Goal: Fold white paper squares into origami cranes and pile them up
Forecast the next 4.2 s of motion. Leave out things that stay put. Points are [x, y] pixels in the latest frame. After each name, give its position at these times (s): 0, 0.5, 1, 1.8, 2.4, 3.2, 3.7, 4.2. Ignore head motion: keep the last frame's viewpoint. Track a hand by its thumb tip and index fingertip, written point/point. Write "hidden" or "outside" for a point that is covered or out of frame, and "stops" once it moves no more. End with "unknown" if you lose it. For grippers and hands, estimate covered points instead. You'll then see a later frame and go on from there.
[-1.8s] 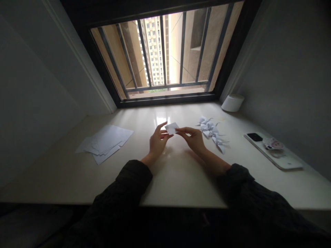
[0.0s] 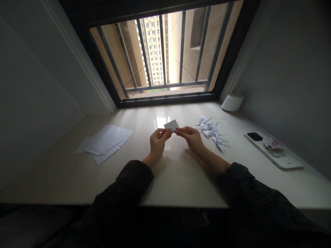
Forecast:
partly folded white origami paper: [172, 125] [172, 126] [171, 127] [172, 127] [174, 127] [173, 127] [171, 134] [172, 129]
left hand: [170, 131]/[168, 131] [171, 132]/[169, 132] [171, 131]/[168, 132] [172, 132]/[162, 124] [174, 133]/[171, 129] [171, 131]/[168, 127] [166, 132]/[169, 125] [167, 130]/[166, 123]
right hand: [176, 133]/[178, 131] [177, 133]/[178, 130] [177, 133]/[178, 130] [178, 132]/[178, 129] [176, 135]/[180, 129] [179, 131]/[183, 129] [176, 133]/[179, 128] [173, 139]/[171, 128]

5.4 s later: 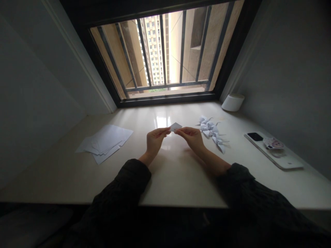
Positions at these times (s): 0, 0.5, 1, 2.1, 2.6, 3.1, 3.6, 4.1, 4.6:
right hand: [176, 132]/[176, 131] [176, 131]/[175, 131] [177, 131]/[177, 130] [178, 130]/[178, 129] [179, 130]/[179, 129] [177, 131]/[178, 128] [177, 132]/[187, 133] stops

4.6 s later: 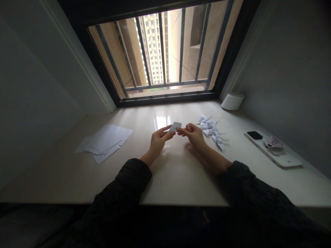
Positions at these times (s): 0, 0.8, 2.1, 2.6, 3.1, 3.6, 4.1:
partly folded white origami paper: [175, 127] [176, 127] [180, 131] [176, 136] [173, 130] stops
left hand: [174, 133]/[172, 125] [173, 132]/[175, 135] [177, 135]/[177, 138] [172, 131]/[174, 133] [169, 129]/[170, 130] [170, 130]/[170, 130] [167, 128]/[167, 129]
right hand: [178, 129]/[188, 131] [177, 131]/[181, 125] [178, 129]/[179, 133] [174, 137]/[175, 125] [175, 133]/[175, 128] [179, 127]/[177, 128] [175, 134]/[174, 127]

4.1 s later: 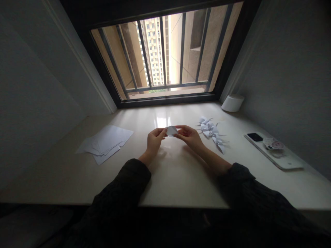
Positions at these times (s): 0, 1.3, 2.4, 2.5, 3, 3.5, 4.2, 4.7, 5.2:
partly folded white origami paper: [172, 131] [171, 130] [173, 133] [175, 135] [176, 138] [176, 136] [172, 134] stops
left hand: [167, 129]/[167, 130] [174, 136]/[170, 126] [173, 136]/[171, 129] [175, 138]/[173, 131] [178, 141]/[175, 136] [177, 140]/[175, 134] [173, 138]/[171, 130] [173, 137]/[170, 132] [175, 139]/[170, 129]
right hand: [175, 136]/[174, 128] [174, 137]/[176, 136] [177, 136]/[176, 135] [177, 137]/[176, 134] [179, 137]/[173, 134] [179, 136]/[176, 133] [180, 133]/[176, 130] stops

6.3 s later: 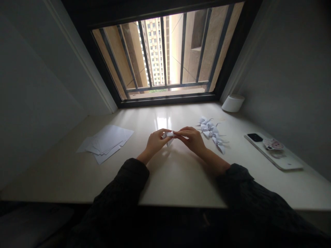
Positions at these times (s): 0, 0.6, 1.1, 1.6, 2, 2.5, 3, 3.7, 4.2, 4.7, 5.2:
left hand: [173, 137]/[171, 133] [172, 136]/[171, 132] [168, 131]/[167, 125] [171, 138]/[172, 126] [170, 138]/[172, 127] [173, 137]/[174, 128] [173, 137]/[173, 131] [173, 137]/[175, 131] [174, 135]/[172, 127] stops
right hand: [176, 137]/[173, 133] [177, 135]/[174, 133] [178, 132]/[176, 127] [174, 138]/[173, 129] [174, 138]/[173, 128] [175, 136]/[174, 128] [176, 135]/[173, 129] stops

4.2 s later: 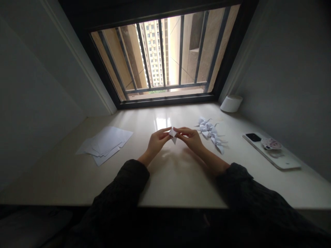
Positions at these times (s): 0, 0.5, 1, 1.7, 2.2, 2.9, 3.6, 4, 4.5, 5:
left hand: [173, 136]/[172, 127] [172, 135]/[171, 130] [172, 136]/[172, 128] [172, 136]/[171, 128] [172, 136]/[172, 130] [171, 134]/[171, 133] [175, 138]/[174, 138] [174, 136]/[173, 139] [172, 134]/[172, 137] [171, 134]/[171, 137]
right hand: [175, 135]/[173, 129] [176, 135]/[174, 131] [176, 135]/[171, 130] [176, 136]/[174, 131] [176, 136]/[175, 132] [176, 134]/[175, 131] [176, 135]/[176, 132] [175, 136]/[175, 133] [175, 133]/[173, 132] [174, 136]/[173, 138]

